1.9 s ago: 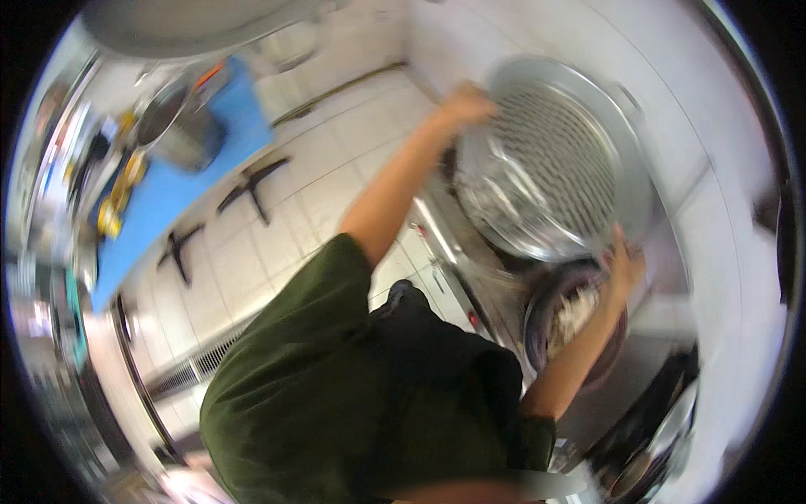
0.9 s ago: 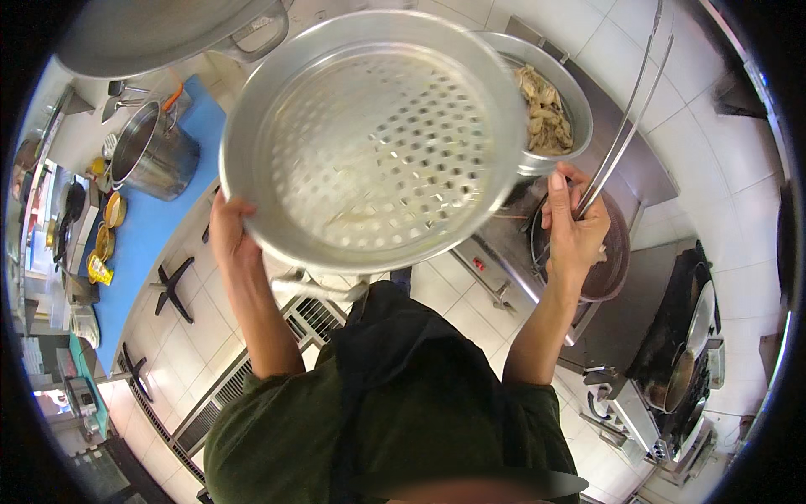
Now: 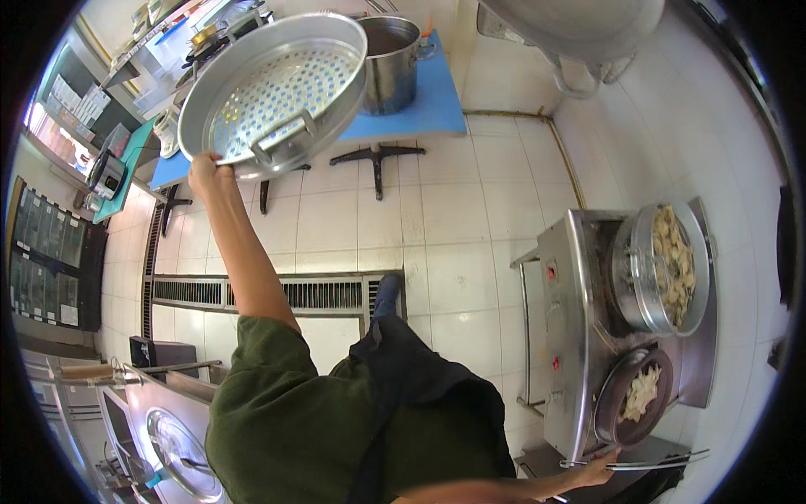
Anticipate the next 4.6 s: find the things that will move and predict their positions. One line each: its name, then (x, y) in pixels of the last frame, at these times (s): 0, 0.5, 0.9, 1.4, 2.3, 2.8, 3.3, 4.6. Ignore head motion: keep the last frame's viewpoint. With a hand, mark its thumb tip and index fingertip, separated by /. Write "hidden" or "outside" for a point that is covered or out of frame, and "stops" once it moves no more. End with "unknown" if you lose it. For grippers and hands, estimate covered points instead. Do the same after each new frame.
perforated aluminium steamer tray: (275, 94) (333, 4) (368, 14) (314, 5) (298, 8) (311, 7) (345, 4) (378, 22)
long metal tongs: (636, 464) (669, 418) (666, 427) (576, 237) (390, 58) (398, 33) (437, 43) (625, 445)
left hand: (214, 155)/(209, 154) (279, 31)/(273, 29) (323, 32)/(314, 31) (265, 40)/(262, 38) (238, 51)/(235, 51) (255, 46)/(251, 45) (292, 34)/(288, 31) (319, 45)/(303, 48)
right hand: (620, 446)/(615, 447) (610, 408)/(601, 414) (600, 402)/(596, 423) (503, 341)/(517, 347) (393, 51)/(396, 52) (428, 36)/(421, 32) (462, 66)/(460, 53) (603, 437)/(602, 448)

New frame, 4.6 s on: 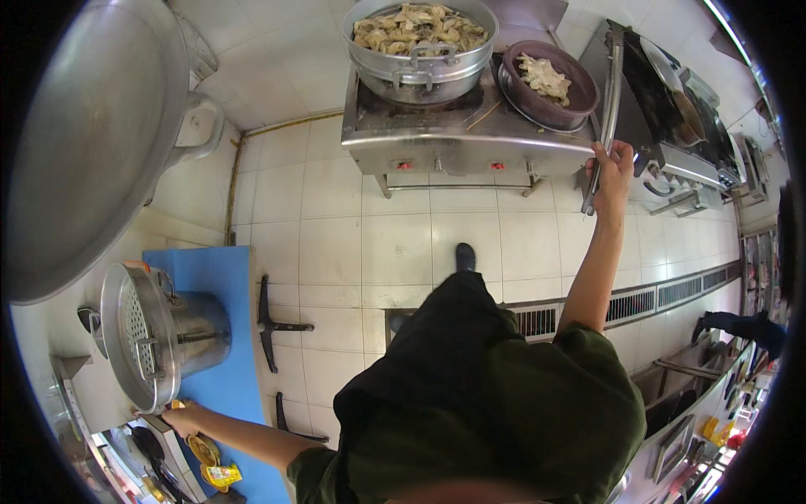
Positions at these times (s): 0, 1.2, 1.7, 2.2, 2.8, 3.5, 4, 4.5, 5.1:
long metal tongs: (608, 120) (590, 95) (561, 51) (511, 43) (488, 40) (485, 33) (493, 27) (588, 55) (580, 101)
steamed whole bird: hidden (413, 16) (413, 16) (415, 22) (419, 20) (434, 6) outside (562, 13) (548, 77)
thin bamboo skewer: hidden hidden hidden hidden hidden hidden hidden (553, 34) (478, 115)
left hand: (162, 397)/(166, 412) (398, 26)/(392, 27) (389, 37)/(386, 41) (385, 41)/(378, 43) (401, 34)/(392, 37) (412, 23)/(412, 24) (429, 13)/(430, 14) (547, 50)/(549, 54) (474, 138)/(474, 143)
right hand: (596, 143)/(606, 144) (609, 128)/(613, 133) (585, 82)/(589, 85) (544, 63)/(545, 67) (505, 45)/(503, 52) (489, 35)/(488, 41) (502, 35)/(494, 40) (603, 88)/(596, 88) (607, 135)/(605, 125)

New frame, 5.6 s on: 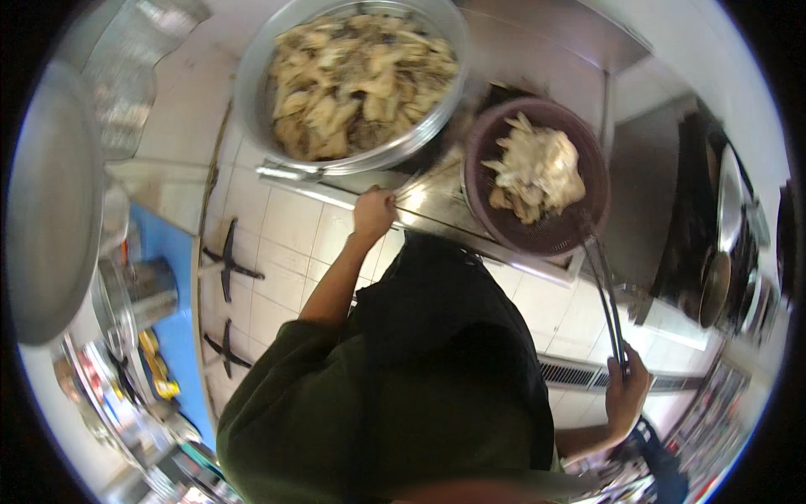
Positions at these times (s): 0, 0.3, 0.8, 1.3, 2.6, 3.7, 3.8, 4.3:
long metal tongs: (606, 290) (639, 256) (499, 99) (463, 71) (565, 181) (624, 280) (630, 242) (420, 115)
steamed whole bird: (390, 69) (390, 69) (390, 69) (382, 69) (531, 75) (533, 179) stops
left hand: (390, 199)/(389, 202) (400, 212)/(396, 199) (403, 220)/(401, 197) (374, 225)/(373, 208) (503, 143)/(514, 137) (430, 232)/(444, 228) (411, 229)/(425, 223) (377, 221)/(392, 216)
right hand: (615, 360)/(627, 342) (635, 338)/(648, 320) (558, 164)/(575, 160) (511, 82)/(530, 89) (560, 272)/(557, 279) (658, 326)/(670, 309) (671, 306)/(686, 295) (504, 125)/(534, 124)

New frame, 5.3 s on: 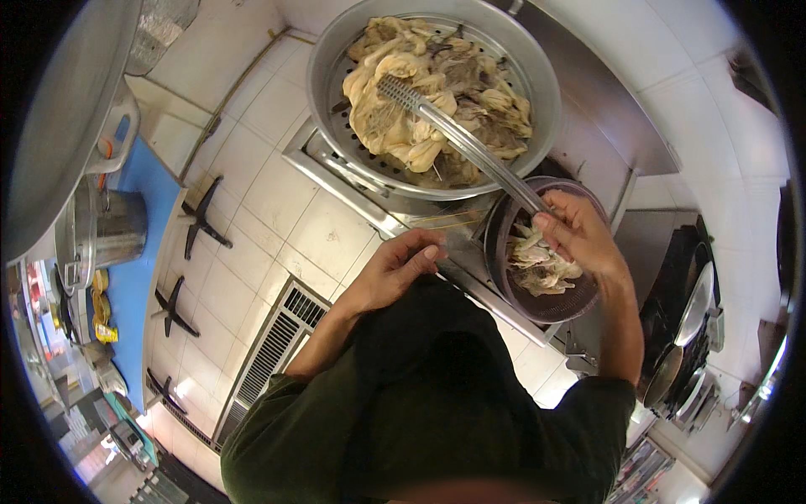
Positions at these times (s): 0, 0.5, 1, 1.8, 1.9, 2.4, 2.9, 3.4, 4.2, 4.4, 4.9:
long metal tongs: (474, 151) (600, 265) (611, 296) (573, 323) (574, 355) (590, 246) (487, 116) (474, 92) (470, 87) (480, 89) (489, 95)
steamed whole bird: (399, 107) (586, 168) (624, 212) (558, 244) stops
steamed whole bird: hidden hidden hidden (404, 87) (404, 87) (404, 87) (386, 94) (374, 99) stops
thin bamboo skewer: hidden hidden (592, 269) (440, 224) (451, 224) (447, 216) hidden hidden hidden hidden hidden
left hand: (432, 247)/(445, 236) (575, 232)/(579, 233) (568, 282)/(572, 284) (411, 242)/(410, 240) (417, 236)/(417, 234) (424, 242)/(420, 236) (392, 247)/(391, 238) (359, 245)/(357, 235) (301, 86)/(301, 66) (320, 76)/(331, 63) (331, 74)/(337, 69)
right hand: (535, 220)/(541, 227) (587, 328)/(580, 326) (583, 344)/(575, 341) (557, 379)/(573, 372) (567, 405)/(581, 399) (606, 333)/(613, 341) (546, 147)/(557, 158) (536, 112)/(549, 120) (524, 99)/(527, 95) (535, 104)/(539, 99) (534, 107)/(540, 98)

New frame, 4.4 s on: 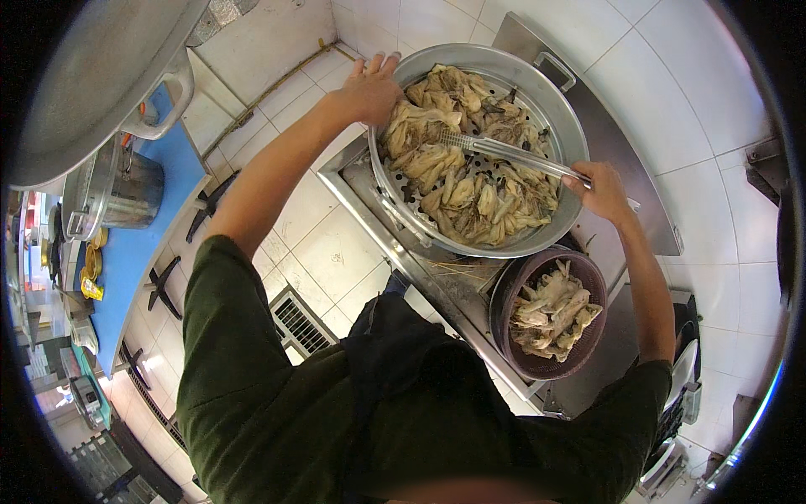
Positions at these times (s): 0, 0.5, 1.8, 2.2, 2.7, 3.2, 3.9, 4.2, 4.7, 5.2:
long metal tongs: (520, 156) (528, 164) (585, 356) (639, 376) (597, 267) (513, 159) (498, 143) (515, 137) (596, 285) (577, 362)
steamed whole bird: (419, 142) (417, 143) (553, 307) stops
steamed whole bird: (450, 89) (450, 89) (450, 89) (450, 89) (450, 89) (446, 96) (445, 94) (464, 84) (574, 196) (573, 304)
thin bamboo skewer: hidden hidden hidden (442, 279) (453, 263) hidden hidden hidden hidden hidden
left hand: (377, 108)/(389, 97) (390, 111)/(397, 107) (595, 234)/(598, 228) (418, 281)/(413, 281) (421, 265)/(420, 256) (386, 268)/(384, 261) (375, 265)/(373, 258) (327, 209)/(325, 206) (521, 213)/(524, 212) (555, 307)/(558, 307)
right hand: (567, 181)/(570, 176) (566, 183)/(571, 176) (592, 400)/(592, 410) (627, 428)/(624, 430) (610, 325)/(614, 332) (536, 184)/(545, 200) (512, 157)/(514, 167) (539, 177)/(540, 185) (595, 340)/(591, 342) (566, 413)/(564, 413)

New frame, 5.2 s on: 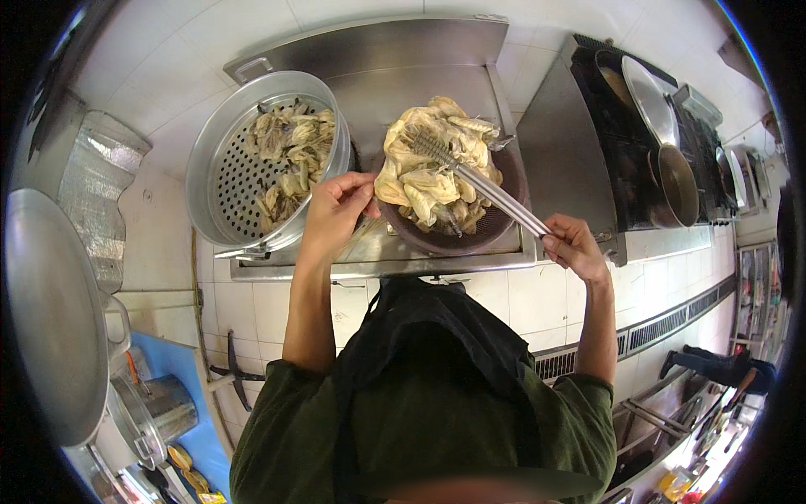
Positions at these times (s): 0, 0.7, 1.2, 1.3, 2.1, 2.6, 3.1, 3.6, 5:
long metal tongs: (491, 192) (491, 202) (534, 186) (542, 181) (505, 191) (554, 152) (360, 119) (322, 83) (286, 149)
steamed whole bird: (435, 161) (445, 172) (502, 141) (510, 136) (448, 165) (440, 166) stops
steamed whole bird: (271, 132) (271, 132) (271, 132) (271, 132) (271, 132) (271, 132) (271, 132) (270, 136) (243, 185)
thin bamboo skewer: hidden (387, 202) (366, 194) (349, 210) (359, 242) (361, 236) hidden hidden hidden
left hand: (373, 185)/(383, 181) (387, 204)/(392, 206) (329, 239)/(332, 241) (315, 263)/(319, 265) (337, 288)/(342, 290) (344, 267)/(345, 264) (324, 282)/(316, 273) (304, 306)/(296, 299) (290, 314)/(281, 309)
right hand: (542, 238)/(542, 240) (540, 248)/(540, 250) (569, 244)/(565, 242) (573, 240)/(571, 238) (544, 218)/(551, 222) (602, 205)/(611, 213) (417, 113)/(441, 106) (351, 57)/(379, 53) (300, 114)/(320, 108)

